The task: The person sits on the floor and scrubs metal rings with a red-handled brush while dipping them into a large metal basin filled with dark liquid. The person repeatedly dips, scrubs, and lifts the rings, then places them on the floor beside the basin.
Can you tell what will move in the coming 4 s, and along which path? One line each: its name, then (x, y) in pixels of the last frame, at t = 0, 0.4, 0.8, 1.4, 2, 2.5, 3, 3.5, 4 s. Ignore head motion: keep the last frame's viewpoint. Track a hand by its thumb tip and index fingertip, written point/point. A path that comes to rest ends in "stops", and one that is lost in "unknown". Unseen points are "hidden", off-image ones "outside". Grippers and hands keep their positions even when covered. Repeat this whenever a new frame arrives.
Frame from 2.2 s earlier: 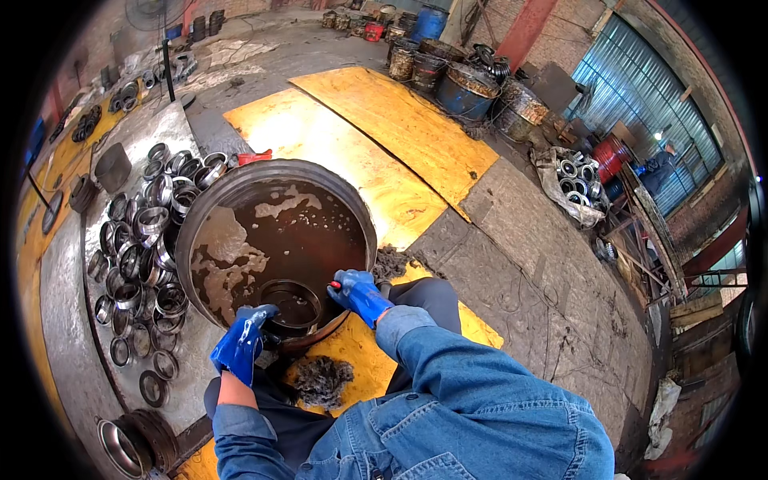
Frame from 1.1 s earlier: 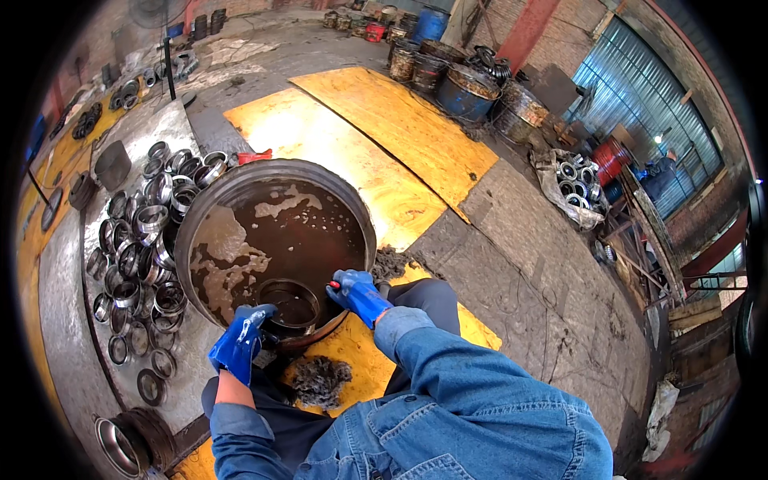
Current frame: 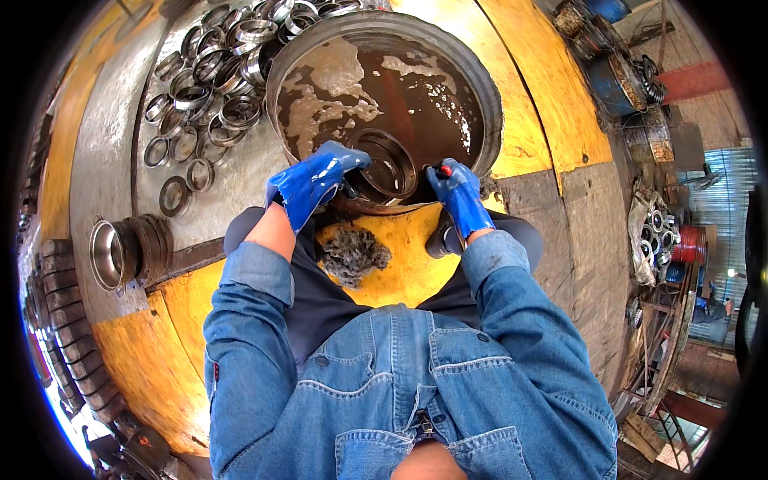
large metal ring: (379, 167) (379, 166) (380, 165) (384, 168) (374, 169) (380, 166) (380, 167) (358, 113) (229, 14)
left hand: (365, 165)/(364, 170) (361, 165)/(364, 166) (359, 168)/(364, 166) (363, 170)/(368, 168) (361, 160)/(354, 169) (363, 162)/(360, 166) (364, 168)/(365, 167) (334, 118)/(341, 130) (294, 34)/(309, 36)

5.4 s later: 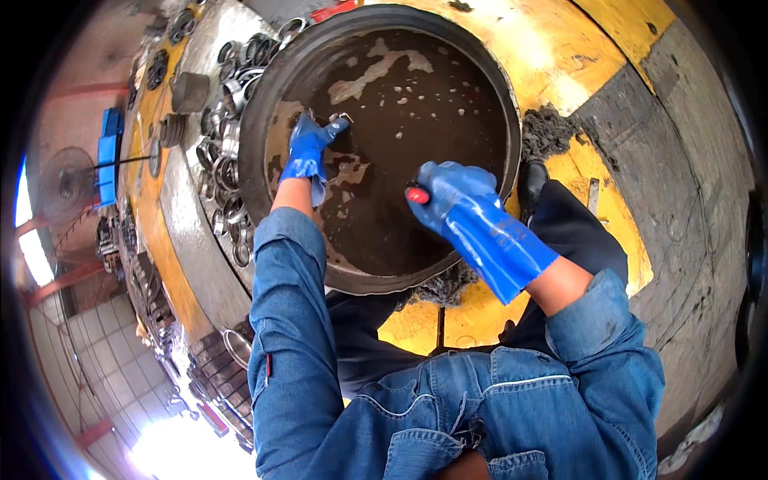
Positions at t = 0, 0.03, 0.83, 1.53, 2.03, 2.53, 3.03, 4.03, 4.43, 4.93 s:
brush with red-tipped handle: (422, 196) (424, 198) (467, 119) (438, 149) (436, 146) (431, 157) (421, 159) (413, 162) (414, 155) (414, 151)
left hand: (352, 119)/(323, 111) (361, 109)/(337, 102) (431, 168)/(421, 147) (319, 150)/(320, 145) (304, 169)/(305, 165) (297, 171)/(298, 173) (299, 182)/(299, 177) (293, 206)/(294, 192) (288, 195)/(284, 193) (283, 188)/(280, 181)
right hand: (418, 193)/(433, 187) (421, 196)/(433, 189) (441, 117)/(463, 118) (422, 148)/(435, 146) (421, 152)/(439, 150) (415, 157)/(429, 151) (409, 160)/(421, 155) (404, 164)/(418, 157) (406, 154)/(423, 150) (406, 152)/(423, 149)

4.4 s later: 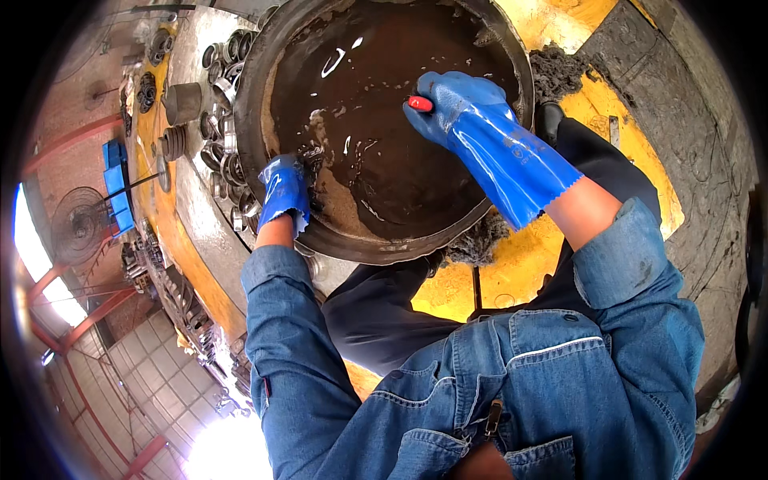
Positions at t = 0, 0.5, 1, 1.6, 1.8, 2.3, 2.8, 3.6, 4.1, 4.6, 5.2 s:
brush with red-tipped handle: (420, 106) (419, 102) (414, 112) (417, 127) (414, 116) (410, 96) (378, 145) (394, 141) (452, 101) (372, 170) (406, 124)
metal ring: (306, 172) (307, 161) (294, 160) (303, 161) (308, 161) (369, 176) (376, 185) (391, 171) (398, 170) (393, 187) (392, 173)
left hand: (298, 174)/(295, 173) (292, 167)/(288, 161) (287, 176)/(278, 163) (285, 156)/(282, 154) (279, 160)/(273, 158) (344, 185)/(329, 173) (381, 196)/(355, 191) (401, 192)/(379, 175) (402, 201)/(380, 174) (405, 210)/(382, 177) (403, 199)/(375, 169)
right hand: (412, 105)/(430, 99) (412, 103)/(429, 98) (408, 115)/(420, 104) (415, 125)/(429, 114) (409, 122)/(424, 113) (406, 114)/(419, 107) (376, 146)/(388, 132) (373, 152)/(397, 139) (430, 109)/(443, 100) (355, 179)/(365, 163) (387, 116)/(405, 112)

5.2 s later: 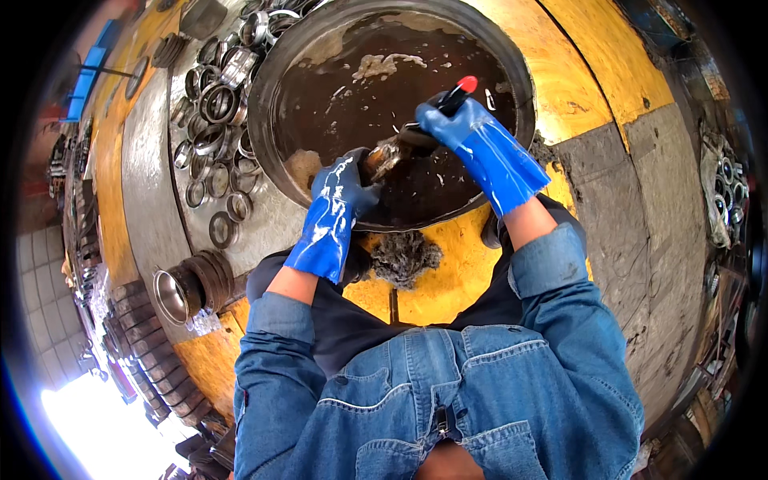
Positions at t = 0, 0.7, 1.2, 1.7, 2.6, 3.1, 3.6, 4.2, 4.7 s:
brush with red-tipped handle: (425, 125) (413, 135) (414, 127) (418, 131) (402, 207) (407, 177) (398, 186) (400, 155) (407, 165)
left hand: (381, 187)/(366, 153) (372, 179)/(367, 165) (369, 178)/(370, 164) (367, 178)/(366, 162) (356, 150)/(360, 156) (369, 149)/(371, 161) (374, 140)/(377, 150) stops
right hand: (420, 110)/(425, 117) (404, 126)/(405, 131) (407, 122)/(412, 130) (410, 119)/(418, 133) (394, 213)/(389, 205) (400, 166)/(397, 185) (383, 185)/(390, 166) (379, 164)/(393, 169) (398, 155)/(402, 169)

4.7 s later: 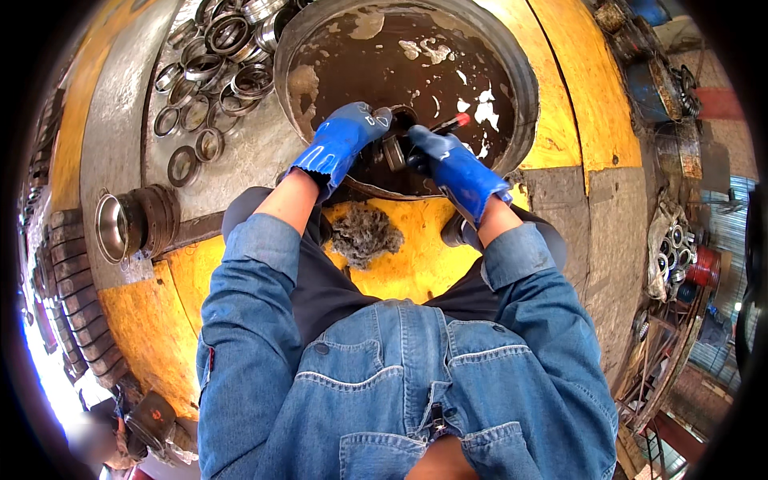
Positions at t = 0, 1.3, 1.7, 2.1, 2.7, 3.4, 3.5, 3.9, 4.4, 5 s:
brush with red-tipped handle: (418, 142) (440, 133) (409, 143) (410, 147) (418, 135) (426, 129) (426, 133) (395, 129) (399, 129) (420, 130)
metal ring: (394, 138) (402, 136) (400, 135) (398, 135) (395, 136) (392, 132) (382, 132) (377, 133) (371, 128) (373, 136)
left hand: (386, 112)/(367, 119) (395, 113)/(375, 118) (393, 112)/(375, 119) (398, 115)/(378, 115) (385, 113)/(368, 118) (398, 120)/(378, 124) (402, 115)/(380, 110) (398, 112)/(375, 115) (369, 122)/(353, 121) (397, 116)/(367, 110)
right hand: (414, 129)/(410, 144) (439, 116)/(436, 124) (406, 143)/(415, 131) (410, 148)/(408, 133) (412, 119)/(407, 132) (424, 121)/(408, 130) (426, 119)/(411, 128) (390, 139)/(389, 142) (395, 131)/(394, 140) (409, 129)/(395, 142)

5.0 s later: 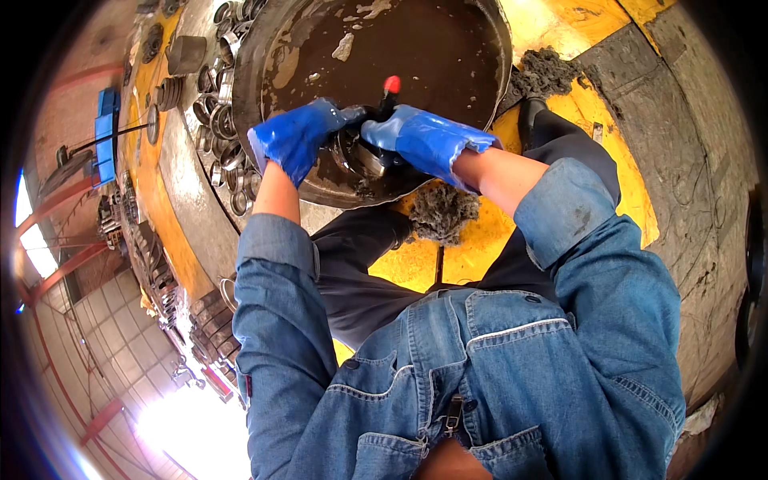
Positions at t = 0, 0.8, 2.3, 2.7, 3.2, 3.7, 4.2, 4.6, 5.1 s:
brush with red-tipped handle: (383, 118) (371, 128) (375, 112) (369, 129) (383, 117) (388, 115) (383, 112) (364, 130) (363, 142)
left hand: (365, 114)/(345, 123) (347, 135)/(342, 142) (349, 134)/(339, 144) (358, 116)/(346, 124) (354, 140)/(339, 143) (356, 132)/(346, 141) (351, 117)/(339, 121) (355, 122)/(344, 132) (353, 130)/(346, 137)
right hand: (366, 130)/(370, 144) (361, 137)/(380, 134) (362, 123)/(381, 123) (370, 141)/(380, 133) (367, 131)/(380, 133) (369, 127)/(382, 131) (364, 116)/(371, 133) (365, 142)/(372, 135) (367, 152)/(373, 139)

